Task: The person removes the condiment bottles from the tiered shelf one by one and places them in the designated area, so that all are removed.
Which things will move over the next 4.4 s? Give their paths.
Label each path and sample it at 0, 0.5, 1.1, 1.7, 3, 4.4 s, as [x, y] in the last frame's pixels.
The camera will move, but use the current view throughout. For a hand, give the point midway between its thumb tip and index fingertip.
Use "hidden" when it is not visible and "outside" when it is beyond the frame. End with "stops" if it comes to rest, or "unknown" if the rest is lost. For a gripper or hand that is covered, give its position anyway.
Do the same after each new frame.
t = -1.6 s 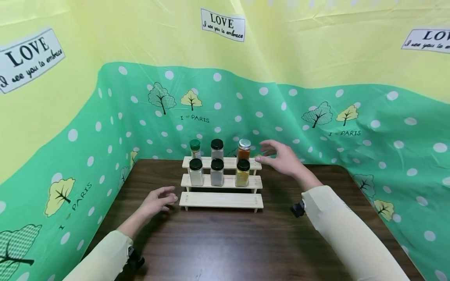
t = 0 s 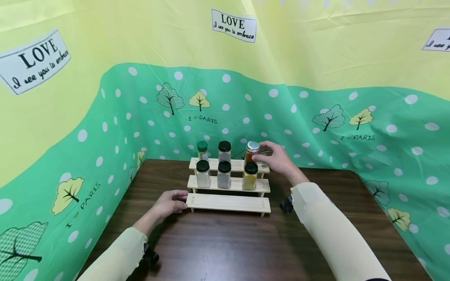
silver-lidded jar of orange-red spice: [252, 152] [264, 152] [282, 166] [281, 179] [284, 184] [284, 186]
right hand: [261, 152] [274, 149] [294, 162] [292, 176] [295, 182] [271, 159]

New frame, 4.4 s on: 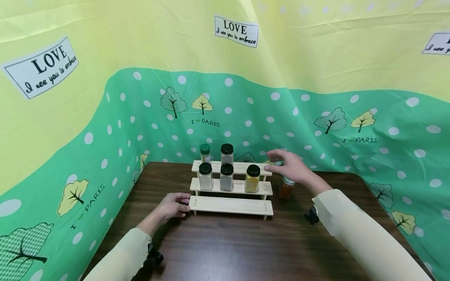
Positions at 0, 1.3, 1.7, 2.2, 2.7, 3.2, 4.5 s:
black-lidded jar of gray spice: [227, 154] [227, 154] [227, 153] [227, 154] [228, 154] [235, 151] [284, 154]
right hand: [273, 161] [236, 154] [235, 153] [235, 154] [237, 155] [244, 149] [296, 149]

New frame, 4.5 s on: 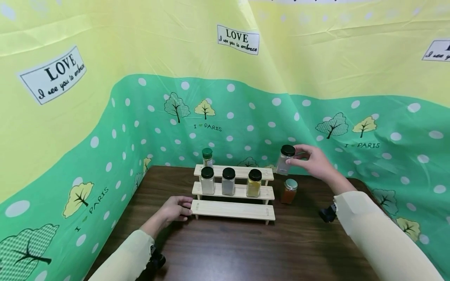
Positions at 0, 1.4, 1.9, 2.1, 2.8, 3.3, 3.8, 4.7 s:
black-lidded jar of gray spice: [285, 159] [307, 189] [304, 193] stops
right hand: [298, 154] [319, 184] [315, 189] [315, 189] [315, 190] [313, 179] [288, 162] [232, 155]

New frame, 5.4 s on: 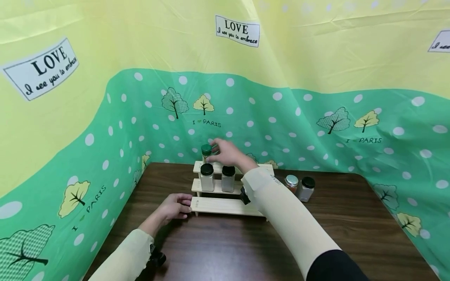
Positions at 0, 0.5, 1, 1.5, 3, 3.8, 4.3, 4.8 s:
small green-capped spice bottle: [207, 154] [206, 154] [208, 154] [219, 153] [297, 158] [328, 176] [325, 191] [323, 194]
right hand: [214, 153] [212, 154] [214, 153] [226, 149] [308, 150] [339, 171] [334, 187] [333, 191]

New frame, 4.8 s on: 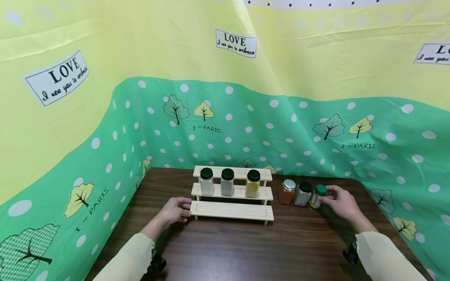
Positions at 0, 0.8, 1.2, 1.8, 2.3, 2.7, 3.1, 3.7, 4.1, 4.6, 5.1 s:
black-lidded jar of yellow spice: [252, 183] [252, 183] [252, 183] [252, 183] [252, 183] [252, 184] [252, 184] [253, 184] [258, 184] [276, 189] [285, 198]
right hand: [330, 195] [330, 189] [323, 181] [287, 176] [268, 181] [263, 181] [263, 180] [262, 182] [266, 182] [286, 185] [296, 194]

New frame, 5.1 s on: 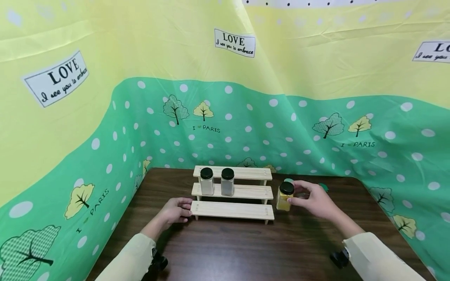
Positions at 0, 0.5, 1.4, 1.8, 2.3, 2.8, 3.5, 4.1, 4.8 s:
black-lidded jar of yellow spice: [285, 197] [288, 205] stops
right hand: [296, 193] [298, 202] [300, 206] [300, 206] [300, 202] [296, 193] [261, 182] [242, 180] [237, 180]

